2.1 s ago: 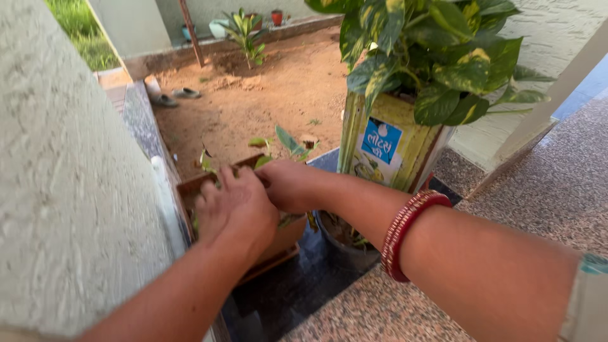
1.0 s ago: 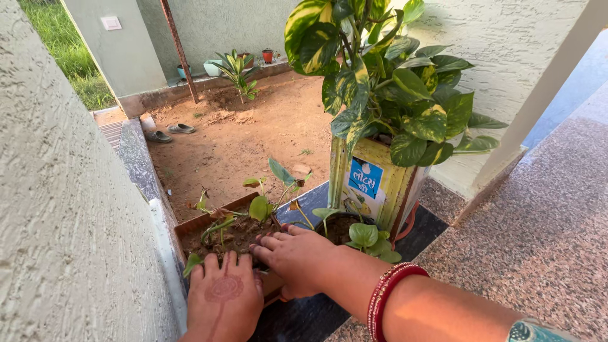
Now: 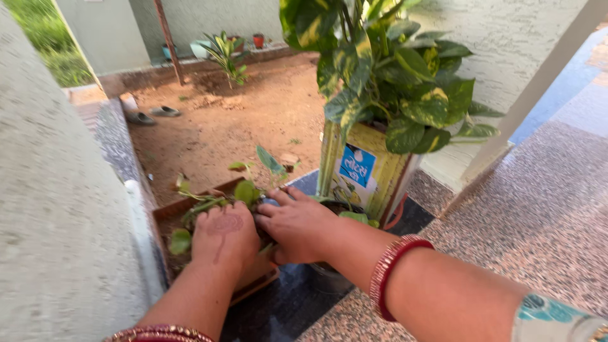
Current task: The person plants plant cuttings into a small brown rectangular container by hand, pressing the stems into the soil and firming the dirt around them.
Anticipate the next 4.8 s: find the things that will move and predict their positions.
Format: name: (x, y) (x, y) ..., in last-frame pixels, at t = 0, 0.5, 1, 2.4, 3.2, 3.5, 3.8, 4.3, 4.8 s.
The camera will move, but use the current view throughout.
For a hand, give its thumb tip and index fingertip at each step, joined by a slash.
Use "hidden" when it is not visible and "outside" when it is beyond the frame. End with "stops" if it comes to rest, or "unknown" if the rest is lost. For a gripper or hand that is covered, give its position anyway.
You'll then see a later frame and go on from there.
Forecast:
left hand: (255, 236)/(240, 217) (246, 232)/(240, 217) (266, 266)/(243, 242) (232, 268)/(241, 256) (205, 254)/(211, 238) (204, 251)/(211, 235) (213, 256)/(211, 234) (203, 251)/(201, 231) (202, 246)/(200, 230)
right hand: (277, 261)/(258, 215) (273, 275)/(255, 217) (273, 268)/(259, 224) (275, 267)/(252, 230) (257, 292)/(231, 264) (264, 279)/(241, 260) (250, 259)/(243, 250) (223, 240)/(222, 238) (219, 253)/(224, 239)

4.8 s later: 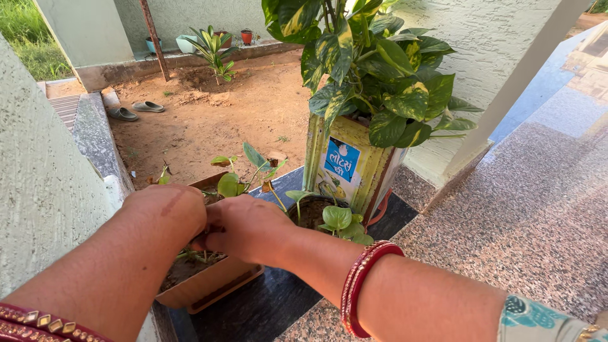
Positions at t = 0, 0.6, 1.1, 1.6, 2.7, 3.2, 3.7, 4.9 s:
left hand: (182, 242)/(180, 225) (179, 232)/(177, 221) (209, 253)/(194, 248) (205, 251)/(192, 246) (172, 215)/(169, 207) (178, 231)/(168, 214) (182, 233)/(175, 214) (169, 211)/(168, 206)
right hand: (199, 248)/(205, 233) (210, 224)/(215, 223) (217, 225)/(213, 216) (215, 229)/(221, 211) (230, 202)/(232, 194) (201, 251)/(188, 240) (197, 246)/(202, 229) (216, 207)/(211, 199)

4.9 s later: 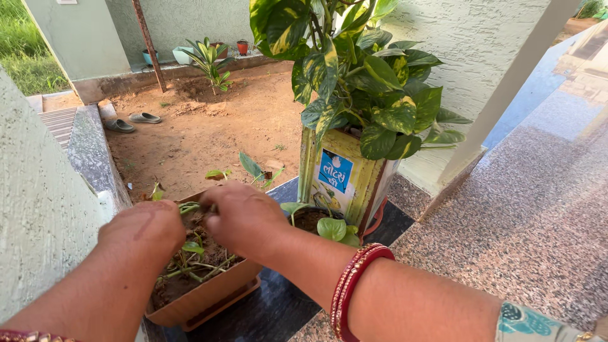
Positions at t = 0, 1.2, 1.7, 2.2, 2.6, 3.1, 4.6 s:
left hand: (163, 226)/(163, 220) (176, 243)/(167, 231) (177, 240)/(172, 228) (166, 233)/(161, 220) (170, 241)/(164, 220) (185, 242)/(171, 209) (151, 275)/(147, 281)
right hand: (210, 222)/(205, 213) (181, 251)/(196, 230) (176, 252)/(190, 234) (215, 228)/(227, 222) (183, 273)/(178, 263) (163, 273)/(164, 258) (175, 268)/(173, 253)

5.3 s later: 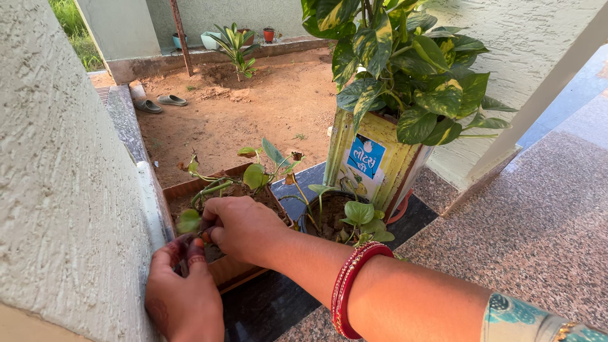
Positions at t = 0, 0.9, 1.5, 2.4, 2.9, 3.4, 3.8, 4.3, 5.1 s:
left hand: (200, 245)/(187, 245) (186, 251)/(182, 242) (187, 244)/(179, 237) (198, 244)/(194, 243) (198, 240)/(175, 229) (188, 232)/(180, 198) (186, 205)/(180, 185) (199, 187)/(195, 191) (213, 209)/(201, 204)
right hand: (214, 234)/(211, 225) (218, 233)/(225, 223) (195, 240)/(194, 229) (203, 227)/(208, 226) (198, 216)/(206, 211) (262, 177)/(258, 169) (253, 166)/(246, 164) (216, 178)/(212, 178) (216, 189)/(209, 179)

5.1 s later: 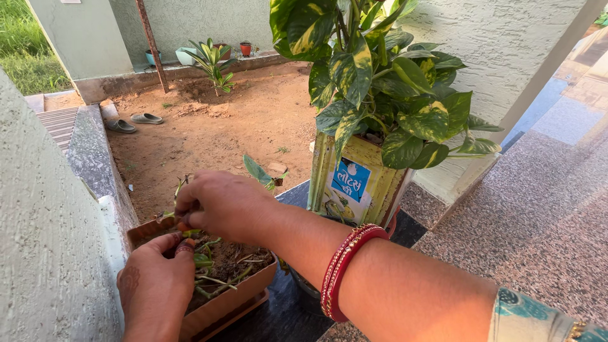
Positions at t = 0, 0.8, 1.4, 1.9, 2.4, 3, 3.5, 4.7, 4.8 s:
left hand: (190, 244)/(177, 239) (201, 242)/(190, 242) (202, 238)/(187, 238) (212, 237)/(188, 236) (133, 233)/(129, 215) (163, 217)/(164, 214) (206, 246)/(207, 245) (224, 228)/(223, 231) (224, 223)/(223, 233)
right hand: (190, 227)/(183, 215) (195, 219)/(197, 216) (196, 206)/(194, 209) (192, 221)/(186, 213) (199, 188)/(195, 184) (197, 169)/(179, 171) (263, 226)/(259, 230) (252, 251)/(238, 234) (246, 255)/(232, 242)

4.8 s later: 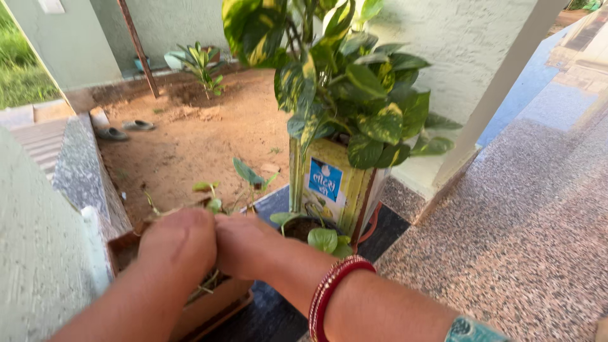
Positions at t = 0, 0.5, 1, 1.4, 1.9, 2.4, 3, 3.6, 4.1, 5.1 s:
pothos cutting with thick curved stem and small yellowish leaf: (157, 213) (166, 211) (122, 218) (120, 220) (123, 221) (128, 221) (145, 216) (139, 217) (123, 215) (95, 210)
left hand: (202, 224)/(202, 234) (182, 259)/(184, 234) (160, 260)/(162, 257) (153, 251)/(154, 251) (159, 255)/(163, 253) (160, 252)/(163, 252) (181, 240)/(196, 221) (165, 246)/(169, 253) (153, 237)/(156, 242) (123, 214)/(131, 211)
right hand: (223, 254)/(211, 243) (223, 233)/(201, 215) (207, 241)/(205, 228) (207, 257)/(180, 249) (191, 243)/(190, 236) (207, 261)/(183, 257) (233, 250)/(224, 243) (228, 256)/(207, 249) (195, 246)/(196, 227) (189, 259)/(181, 230)

